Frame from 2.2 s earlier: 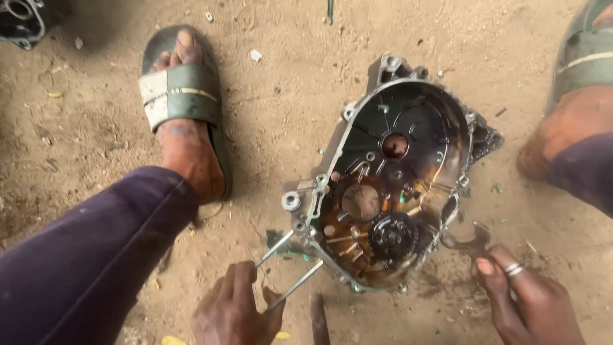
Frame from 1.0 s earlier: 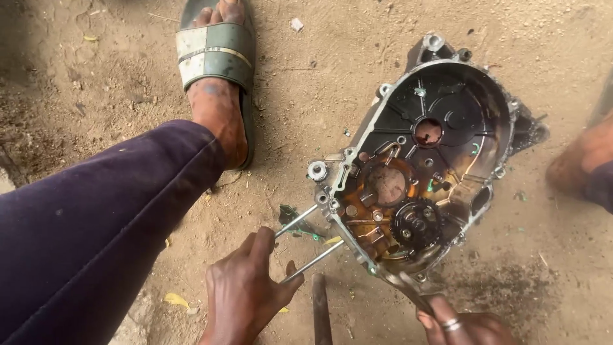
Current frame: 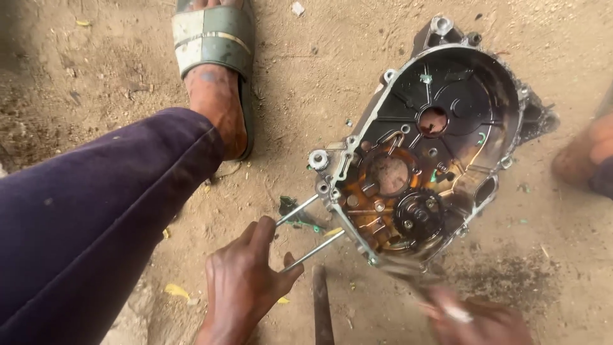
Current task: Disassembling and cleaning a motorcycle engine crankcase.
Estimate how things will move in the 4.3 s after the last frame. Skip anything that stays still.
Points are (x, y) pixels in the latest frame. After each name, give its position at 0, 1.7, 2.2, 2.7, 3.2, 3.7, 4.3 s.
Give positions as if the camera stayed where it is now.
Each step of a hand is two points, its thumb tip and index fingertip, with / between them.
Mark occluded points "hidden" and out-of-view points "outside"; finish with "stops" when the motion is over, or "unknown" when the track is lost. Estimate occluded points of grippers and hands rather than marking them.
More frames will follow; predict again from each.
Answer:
oily crankcase half with two long studs: (425, 155) hidden hidden hidden (394, 163) (395, 151) (396, 166)
steel open-ended wrench: (431, 292) hidden (555, 235) (490, 217) (567, 114) outside (539, 30)

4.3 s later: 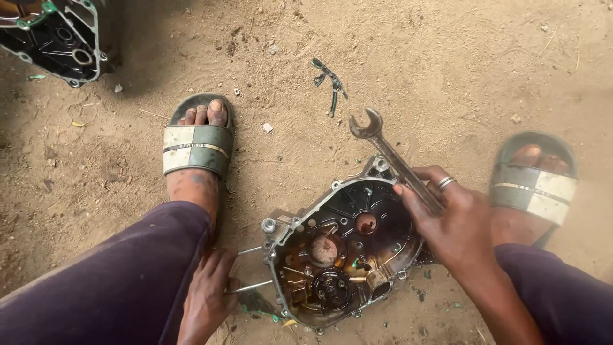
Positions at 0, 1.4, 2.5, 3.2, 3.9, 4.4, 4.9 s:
steel open-ended wrench: (404, 172) (441, 216) (437, 228) (464, 230) (441, 232) (448, 204) (429, 177)
right hand: (402, 189)/(408, 175) (452, 240)/(453, 224) (451, 254)/(450, 240) (458, 258)/(464, 254) (451, 258)/(453, 249) (462, 229)/(457, 211) (439, 180)/(434, 171)

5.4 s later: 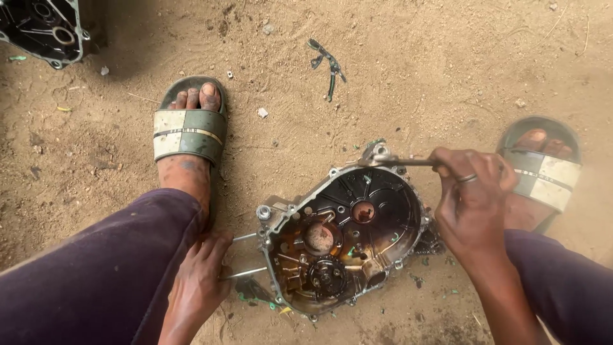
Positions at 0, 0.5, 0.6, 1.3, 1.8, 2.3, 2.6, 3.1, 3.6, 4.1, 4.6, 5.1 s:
oily crankcase half with two long studs: (342, 236) (344, 235) (344, 231) (343, 231) (343, 231) (346, 233) (350, 232) (366, 269) (386, 314) outside stops
steel open-ended wrench: (421, 163) (404, 163) (415, 157) (447, 162) (449, 163) (454, 164) (461, 179) (449, 221) (434, 275) (414, 344) outside outside
left hand: (224, 270)/(230, 232) (222, 265)/(230, 233) (223, 266)/(231, 235) (224, 264)/(230, 233) (224, 266)/(231, 234) (226, 265)/(231, 234) (236, 274)/(230, 238) outside outside outside outside outside
right hand: (437, 166)/(428, 151) (425, 162)/(416, 150) (426, 160)/(416, 150) (455, 168)/(452, 158) (460, 168)/(453, 159) (463, 168)/(457, 162) (477, 192)/(475, 183) unknown

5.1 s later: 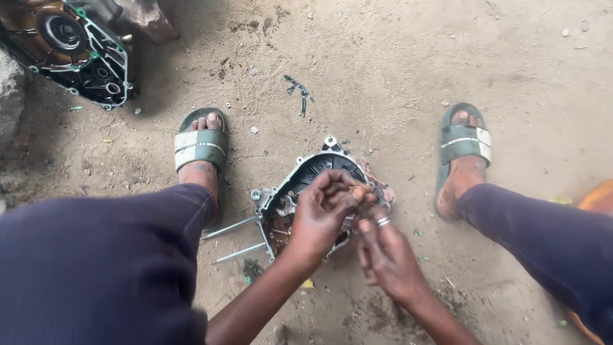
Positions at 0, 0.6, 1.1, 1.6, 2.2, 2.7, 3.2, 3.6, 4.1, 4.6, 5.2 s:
hacksaw blade with yellow tip: (377, 251) (377, 202) (371, 200) (362, 201) (376, 189) (369, 163) (433, 231) (372, 135) (363, 121) (373, 123) (379, 120)
left hand: (357, 192)/(353, 187) (363, 222)/(316, 140) (365, 222)/(316, 140) (364, 222)/(318, 140) (366, 224)/(317, 143) (359, 232)/(323, 143) (358, 241)/(323, 151) (358, 228)/(324, 141) (338, 151)/(332, 145) (339, 155)/(333, 159) (342, 158)/(337, 153)
right hand: (364, 221)/(354, 213) (366, 182)/(366, 205) (366, 177)/(363, 200) (364, 174)/(357, 193) (378, 154)/(374, 162) (373, 152)/(375, 155) (430, 227)/(426, 216) (375, 154)/(360, 149) (363, 153)/(359, 143) (364, 154)/(364, 143) (371, 156)/(365, 147)

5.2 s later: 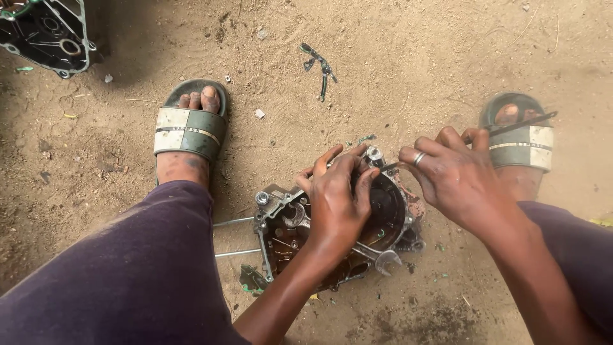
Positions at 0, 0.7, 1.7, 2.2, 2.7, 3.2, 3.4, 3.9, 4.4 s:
hacksaw blade with yellow tip: (452, 146) (447, 156) (446, 165) (443, 174) (462, 184) (427, 189) (425, 198) (456, 251) (444, 261)
left hand: (375, 175)/(368, 169) (373, 164)/(362, 157) (413, 246)/(364, 149) (414, 238)/(363, 144) (414, 236)/(358, 141) (412, 234)/(366, 132) (413, 233)/(370, 135) (414, 233)/(364, 133) (411, 230)/(364, 132)
right hand: (409, 171)/(400, 159) (405, 167)/(406, 159) (409, 169)/(407, 160) (413, 170)/(415, 164) (435, 160)/(432, 169) (405, 169)/(407, 166) (411, 174)/(409, 182) (429, 197)/(421, 214) (412, 194)/(415, 225)

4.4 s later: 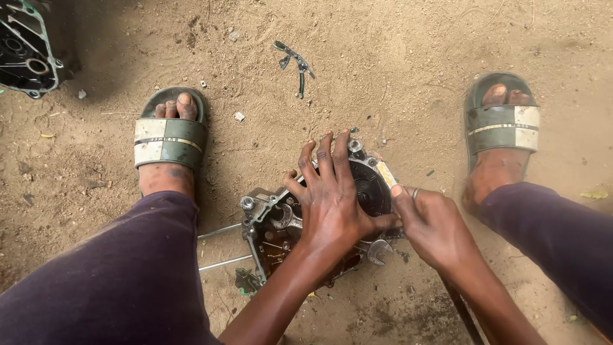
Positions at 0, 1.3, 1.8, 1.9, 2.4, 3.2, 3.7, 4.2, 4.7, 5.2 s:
hacksaw blade with yellow tip: (431, 257) (430, 258) (439, 258) (431, 242) (441, 251) (480, 202) (447, 152) (435, 164) (435, 155) (437, 153)
left hand: (397, 227)/(340, 133) (396, 228)/(340, 139) (398, 230)/(341, 140) (398, 230)/(339, 141) (397, 230)/(337, 140) (397, 232)/(334, 142) stops
right hand: (395, 191)/(401, 222) (394, 189)/(401, 225) (395, 186)/(406, 217) (389, 182)/(400, 210) (396, 186)/(415, 219) (388, 168)/(407, 177) (388, 158)/(384, 151) (382, 159)/(385, 153) (385, 162)/(373, 150) (380, 154)/(371, 148)

